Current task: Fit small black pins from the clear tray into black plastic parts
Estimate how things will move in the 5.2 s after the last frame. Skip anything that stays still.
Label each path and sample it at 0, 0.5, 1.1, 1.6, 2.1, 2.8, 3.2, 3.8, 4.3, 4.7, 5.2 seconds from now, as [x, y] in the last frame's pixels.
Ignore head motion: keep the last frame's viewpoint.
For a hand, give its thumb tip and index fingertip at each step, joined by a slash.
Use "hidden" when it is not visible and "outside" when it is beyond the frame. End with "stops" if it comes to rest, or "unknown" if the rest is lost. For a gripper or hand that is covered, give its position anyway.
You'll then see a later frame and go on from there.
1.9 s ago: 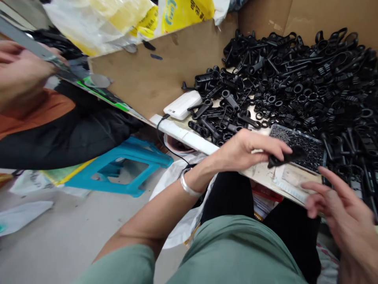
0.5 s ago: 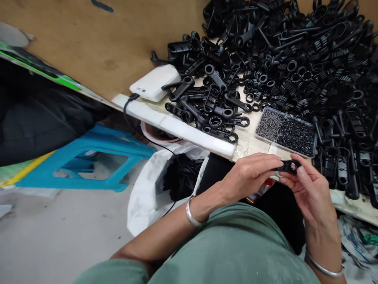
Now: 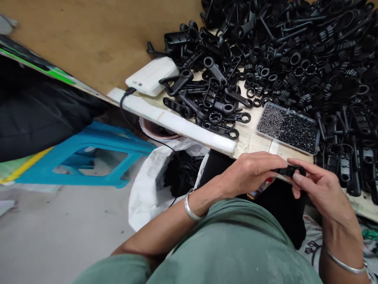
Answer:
black plastic ring-ended part: [291, 170] [291, 173] [278, 157] [270, 151] [270, 151] [270, 151] [270, 151] [270, 151] hidden hidden hidden
small black pin: hidden hidden hidden hidden hidden hidden hidden [298, 141] [292, 142] stops
left hand: [275, 171]/[288, 170] [278, 173]/[289, 169] [267, 159]/[277, 159] [269, 136]/[270, 143] [294, 122]/[291, 133] [291, 115]/[296, 119] [286, 128]/[283, 122] [292, 141]/[287, 135] [295, 146]/[291, 142] stops
right hand: [292, 174]/[286, 161] [303, 175]/[291, 159] [303, 172]/[296, 160] [301, 145]/[296, 143] [306, 136]/[300, 136] [298, 137]/[292, 134] [294, 136]/[288, 136] [300, 138]/[305, 132] [294, 143]/[299, 135] [290, 143]/[300, 137] [289, 146]/[298, 140]

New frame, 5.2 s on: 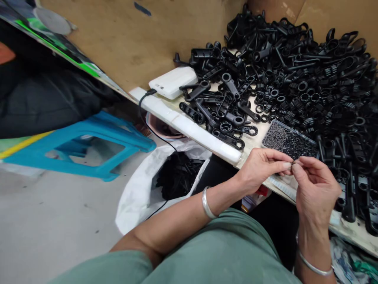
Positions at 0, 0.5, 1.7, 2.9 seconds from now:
small black pin: [294, 162] [292, 167] [281, 175] hidden
left hand: [297, 168]/[292, 163] [293, 170]/[293, 167] [267, 174]/[272, 177] [266, 174]/[274, 177]
right hand: [292, 165]/[300, 160] [294, 170]/[290, 169] [282, 178]/[280, 179] [282, 178]/[282, 186]

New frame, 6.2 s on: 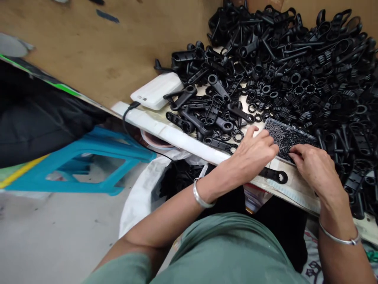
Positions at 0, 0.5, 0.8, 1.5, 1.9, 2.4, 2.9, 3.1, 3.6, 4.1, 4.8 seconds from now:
black plastic ring-ended part: [273, 174] [273, 174] [273, 174] [273, 174] [273, 174] [273, 174] [273, 174] [273, 174] [273, 174] [280, 178] [286, 182]
small black pin: hidden hidden hidden [292, 164] [296, 165] [295, 166] [295, 165] [295, 164] [296, 163] [298, 177] [289, 178]
left hand: [273, 151]/[269, 157] [271, 142]/[269, 152] [274, 141]/[270, 151] [272, 139]/[272, 147] [279, 145]/[285, 148] [291, 165]/[290, 162] [303, 170]/[291, 164] [307, 169]/[290, 164] [295, 167]/[294, 168] [276, 171]/[279, 179] [279, 176]/[282, 184]
right hand: [292, 154]/[289, 155] [302, 154]/[299, 152] [301, 156]/[299, 154] [293, 166]/[294, 163] [298, 169]/[298, 162] [297, 170]/[301, 166] [295, 168]/[301, 165] [293, 168]/[299, 165] [296, 169]/[295, 164] [298, 178]/[298, 176] [291, 181]/[289, 179]

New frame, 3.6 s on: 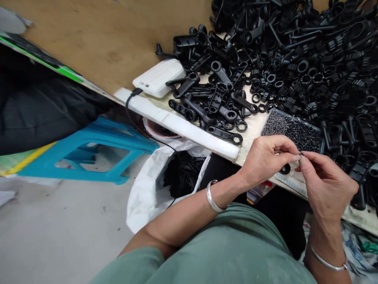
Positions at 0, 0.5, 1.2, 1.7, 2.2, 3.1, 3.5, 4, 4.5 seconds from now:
small black pin: [300, 153] [301, 168] [292, 169] hidden hidden hidden hidden hidden hidden
left hand: [299, 157]/[298, 157] [279, 162]/[281, 169] [282, 166]/[284, 174] [284, 166]/[285, 173] [277, 163]/[282, 169] [277, 171]/[282, 168] [278, 170]/[283, 167] [275, 170]/[282, 171] [276, 170]/[283, 166]
right hand: [300, 158]/[299, 154] [301, 169]/[301, 167] [294, 171]/[292, 170] [292, 171]/[289, 170] [291, 171]/[290, 170] [285, 176]/[282, 175] [286, 175]/[283, 175] [286, 173]/[285, 181] [285, 176]/[284, 180]

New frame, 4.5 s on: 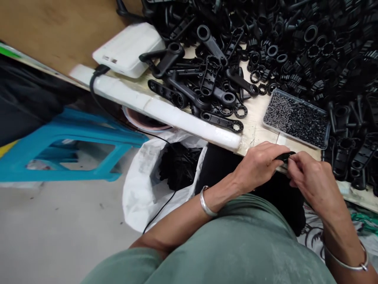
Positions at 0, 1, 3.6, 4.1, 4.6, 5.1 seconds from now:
black plastic ring-ended part: [286, 157] [302, 156] hidden hidden hidden hidden
left hand: [281, 158]/[288, 154] [293, 164]/[301, 163] [289, 131]/[283, 138] [270, 118]/[271, 126] [240, 83]/[249, 95] [252, 101]/[245, 95]
right hand: [289, 163]/[288, 167] [297, 159]/[308, 148] [343, 138]/[338, 129] [306, 130]/[301, 125] [312, 136]/[308, 129] [314, 142]/[312, 134]

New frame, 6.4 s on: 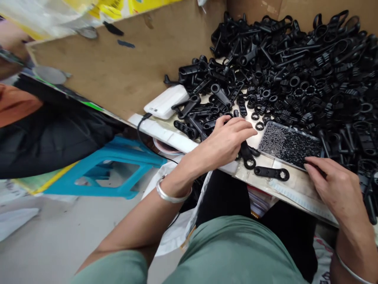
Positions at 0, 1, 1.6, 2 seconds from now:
black plastic ring-ended part: [246, 155] [238, 146] stops
left hand: [240, 140]/[256, 140] [274, 153]/[273, 161] [276, 145]/[277, 155] [286, 152]/[290, 154]
right hand: [308, 165]/[303, 159] [303, 157]/[301, 158] [304, 159]/[302, 157] [300, 159]/[301, 155]

